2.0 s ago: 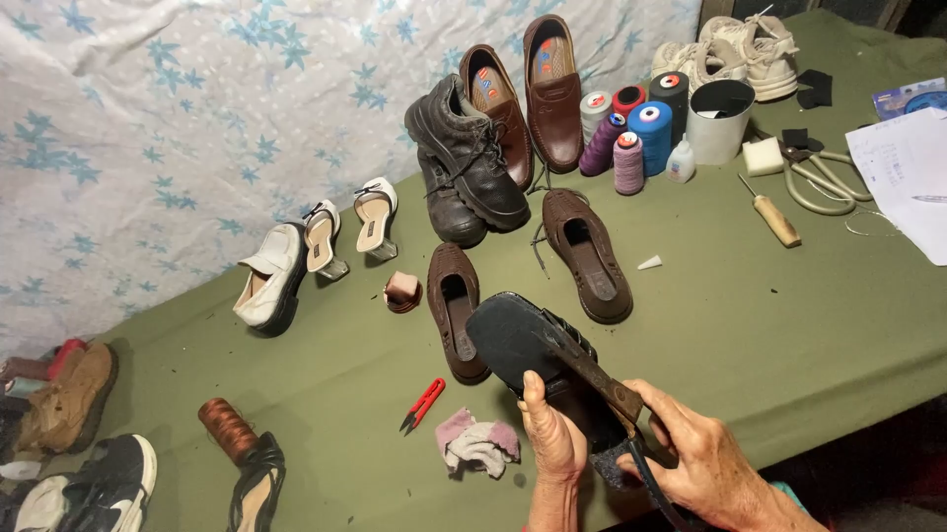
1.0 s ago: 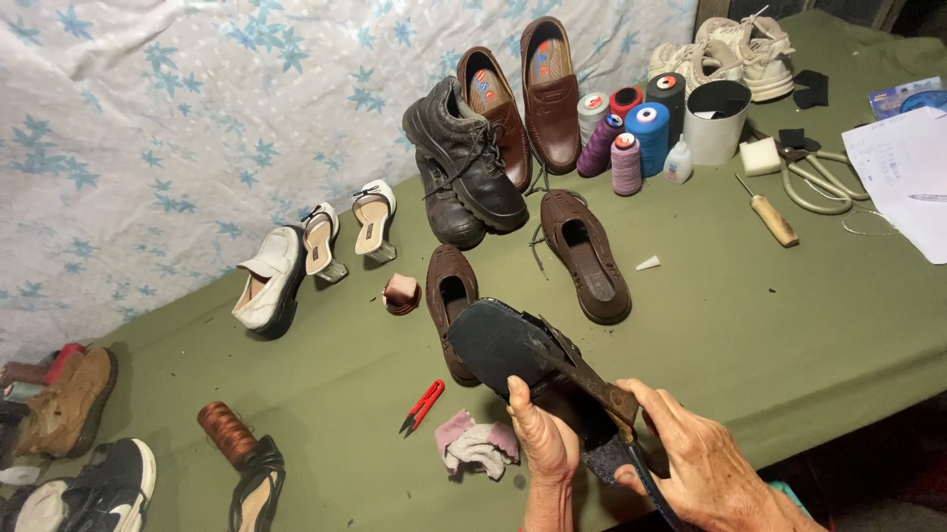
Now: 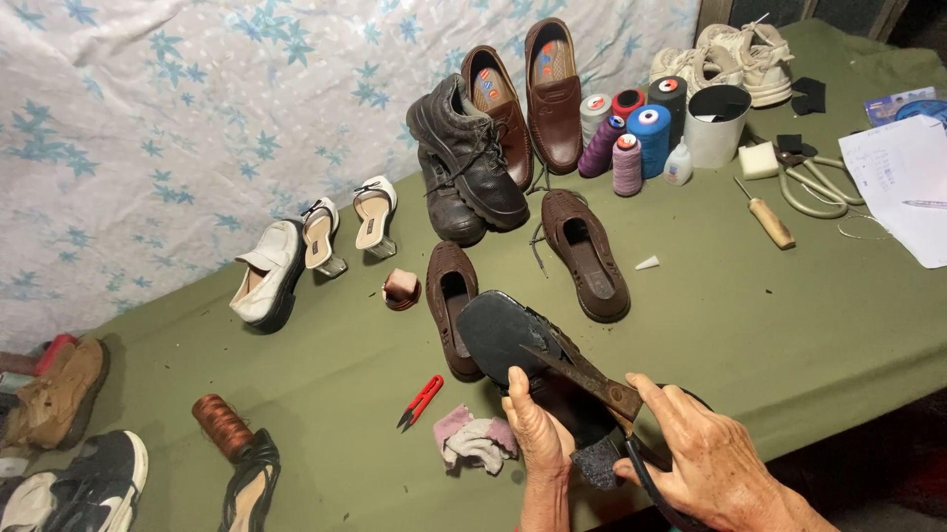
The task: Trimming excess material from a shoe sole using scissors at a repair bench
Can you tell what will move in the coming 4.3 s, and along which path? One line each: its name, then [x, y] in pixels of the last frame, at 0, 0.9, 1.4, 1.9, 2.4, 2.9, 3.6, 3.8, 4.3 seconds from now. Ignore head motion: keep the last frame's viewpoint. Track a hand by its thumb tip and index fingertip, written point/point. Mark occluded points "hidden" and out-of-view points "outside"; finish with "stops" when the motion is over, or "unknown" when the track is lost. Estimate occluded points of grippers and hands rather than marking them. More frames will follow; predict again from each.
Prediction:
black block-heel sandal: [536, 369] [523, 375] [536, 372] [532, 375] [528, 373] [535, 371] [588, 371] [583, 369] [568, 399]
large black-handled scissors: [623, 402] [635, 429] [632, 422] [622, 425] [626, 418] [666, 333] [605, 283] [600, 284] [640, 311]
left hand: [514, 373]/[513, 373] [497, 379]/[496, 375] [511, 381]/[505, 384] [507, 382]/[511, 369] [510, 383]/[496, 399] [520, 373]/[519, 406] [601, 374]/[595, 365] [593, 372]/[590, 360] [569, 411]/[559, 414]
right hand: [612, 468]/[633, 376] [648, 488]/[629, 421] [640, 477]/[629, 410] [622, 480]/[617, 416] [620, 474]/[628, 400] [664, 385]/[683, 335] [596, 324]/[599, 278] [591, 326]/[595, 282] [657, 359]/[627, 301]

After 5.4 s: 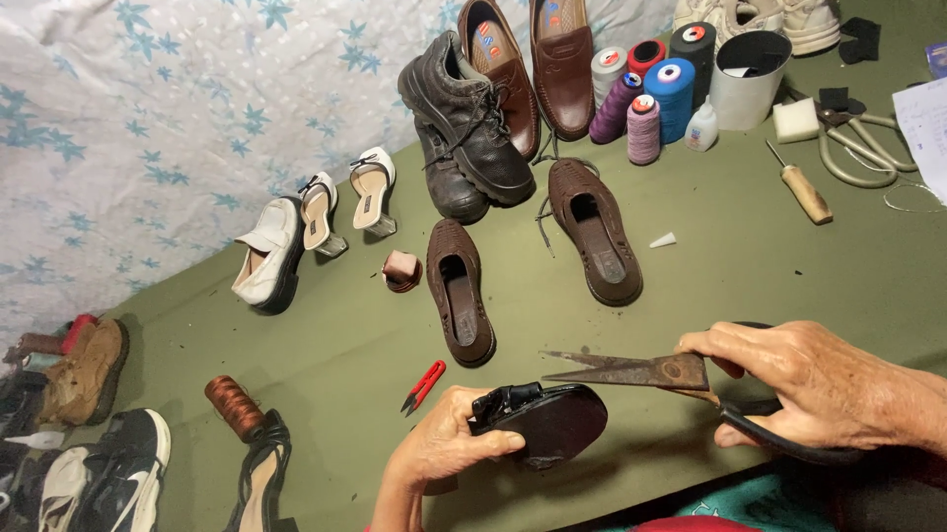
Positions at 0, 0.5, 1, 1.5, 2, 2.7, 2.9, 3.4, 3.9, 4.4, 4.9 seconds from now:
large black-handled scissors: [681, 374] [663, 396] [665, 393] [669, 387] [673, 393] [673, 394] [673, 392] [672, 388] [671, 396] stops
left hand: [519, 440]/[509, 437] [517, 443]/[498, 440] [515, 441]/[512, 433] [514, 433]/[513, 428] [518, 435]/[505, 433] [517, 433]/[503, 434] [519, 432]/[503, 434] [505, 433]/[496, 431] [511, 427]/[501, 430] stops
right hand: [713, 440]/[684, 355] [697, 454]/[669, 367] [698, 439]/[672, 367] [702, 451]/[676, 359] [702, 453]/[679, 367] [705, 454]/[680, 368] [705, 445]/[682, 367] [700, 451]/[681, 357] [700, 456]/[678, 368] [707, 460]/[672, 398] [700, 465]/[673, 388]

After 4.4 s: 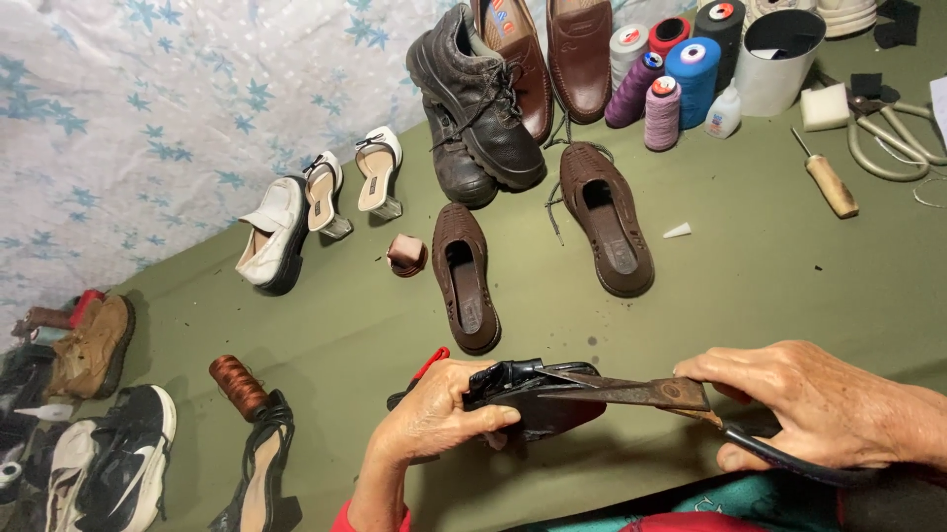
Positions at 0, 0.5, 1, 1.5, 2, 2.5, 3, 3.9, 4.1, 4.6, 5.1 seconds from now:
black block-heel sandal: [540, 402] [540, 402] [539, 402] [542, 406] [542, 407] [543, 408] [542, 402] [540, 392] [541, 392] [537, 406] [523, 367]
large black-handled scissors: [678, 395] [680, 393] [684, 379] [685, 381] [681, 379] [681, 379] [680, 385] [678, 384] [676, 379] [702, 344] [694, 313]
left hand: [515, 414]/[502, 417] [520, 414]/[510, 413] [517, 414]/[507, 414] [514, 421]/[509, 419] [518, 418]/[500, 421] [517, 420]/[510, 419] [520, 411]/[518, 407] [522, 401]/[520, 397] [521, 402]/[520, 400] [522, 415]/[505, 416] [519, 373]/[513, 376]
right hand: [717, 457]/[682, 392] [709, 461]/[684, 382] [712, 448]/[687, 364] [712, 446]/[694, 352] [708, 439]/[689, 350] [706, 437]/[690, 352] [708, 449]/[687, 360] [709, 450]/[684, 361] [706, 440]/[682, 360] [733, 415]/[708, 317] [712, 373]/[700, 302]

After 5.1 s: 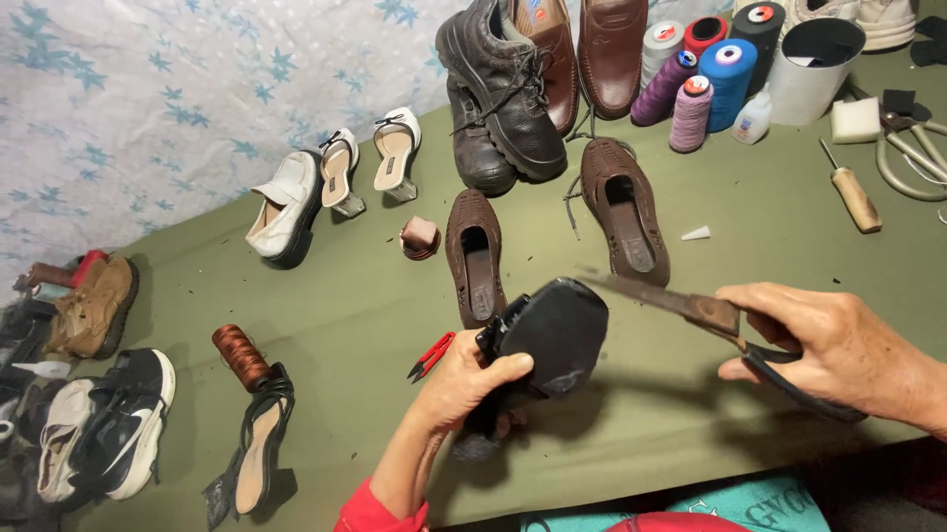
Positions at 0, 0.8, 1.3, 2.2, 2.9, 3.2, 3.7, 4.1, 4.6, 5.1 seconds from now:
black block-heel sandal: [539, 355] [561, 348] [569, 358] [548, 367] [550, 371] [550, 372] [554, 374] [559, 367] [568, 356] [568, 358]
large black-handled scissors: [713, 315] [607, 305] [603, 296] [648, 363] [629, 381] [635, 381] [635, 383] [636, 378] stops
left hand: [535, 360]/[527, 363] [555, 344]/[548, 319] [497, 339]/[531, 314] [521, 368]/[503, 332] [528, 378]/[502, 340] [526, 380]/[499, 336] [530, 383]/[504, 338] [534, 366]/[514, 327] [549, 356]/[525, 320] [549, 358]/[526, 322]
right hand: [726, 375]/[720, 304] [577, 342]/[590, 294] [576, 333]/[573, 300] [634, 411]/[641, 350] [613, 432]/[632, 363] [622, 430]/[642, 362] [622, 437]/[642, 362] [623, 431]/[648, 354] [632, 425]/[631, 365] [629, 426]/[635, 367]

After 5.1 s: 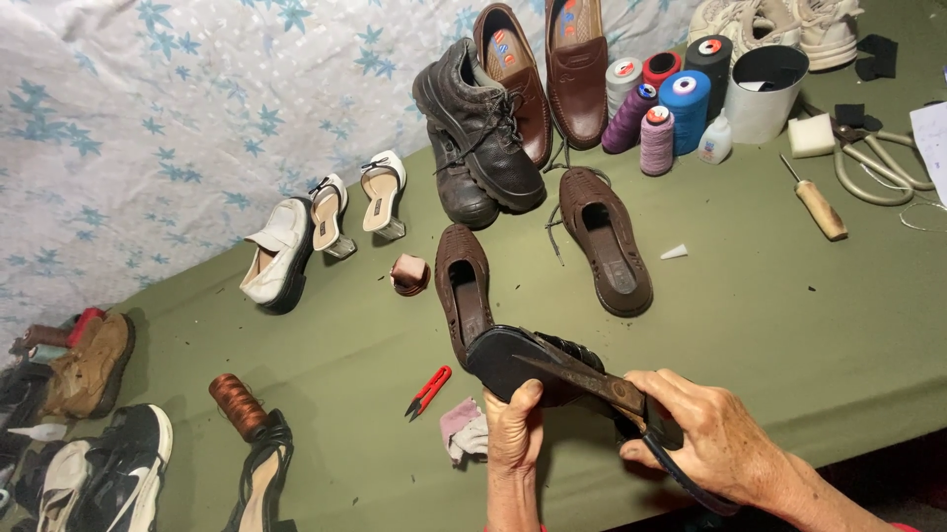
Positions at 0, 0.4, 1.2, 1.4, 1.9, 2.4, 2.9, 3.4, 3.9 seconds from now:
black block-heel sandal: [559, 381] [554, 384] [562, 381] [561, 401] [441, 508] outside [395, 528] [461, 450] [506, 427]
large black-handled scissors: [624, 395] [625, 397] [640, 391] [666, 340] [637, 330] [623, 339] stops
red thread snips: [429, 392] [429, 392] [429, 392] [429, 392] [429, 392] [429, 392] [393, 391] [518, 435] [561, 421]
left hand: [540, 383]/[516, 348] [538, 388]/[511, 351] [541, 386]/[516, 350] [533, 404]/[505, 364] [392, 525]/[374, 484] outside/[334, 516] outside/[345, 504] [433, 461]/[424, 422] [479, 437]/[470, 398]
right hand: [622, 446]/[623, 387] [624, 443]/[617, 391] [635, 442]/[642, 380] [660, 384]/[675, 329] [650, 358]/[659, 324] [522, 371]/[489, 365] [411, 382]/[415, 379] [529, 443]/[514, 436] [573, 430]/[562, 422]

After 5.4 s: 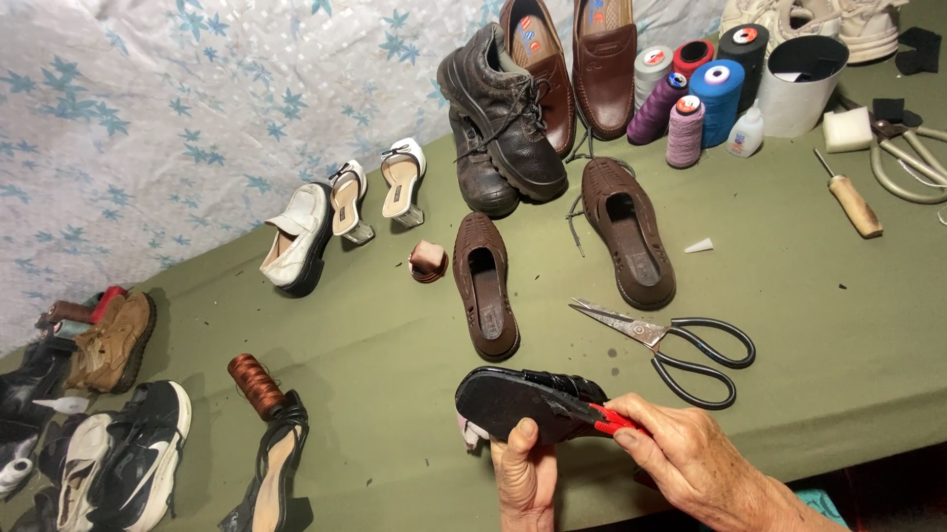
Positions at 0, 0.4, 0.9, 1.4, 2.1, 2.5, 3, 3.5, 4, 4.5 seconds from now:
black block-heel sandal: [550, 411] [555, 408] [558, 405] [566, 361] [587, 302] [589, 313] [612, 333] [607, 328] [609, 326] [600, 330]
red thread snips: [601, 418] [609, 415] [623, 411] [625, 367] [640, 305] [646, 317] [665, 322] [661, 330] [657, 329] [654, 333]
left hand: [532, 422]/[519, 382] [539, 421]/[521, 383] [539, 416]/[516, 377] [542, 372]/[519, 336] [560, 308]/[540, 273] [562, 318]/[543, 284] [570, 318]/[574, 293] [573, 323]/[579, 295] [579, 326]/[583, 297] [573, 333]/[567, 302]
right hand: [619, 433]/[603, 426] [624, 429]/[604, 424] [642, 425]/[628, 422] [644, 380]/[633, 382] [658, 313]/[647, 319] [661, 325]/[656, 334] [677, 330]/[674, 320] [679, 339]/[691, 345] [671, 339]/[690, 349] [665, 341]/[669, 348]

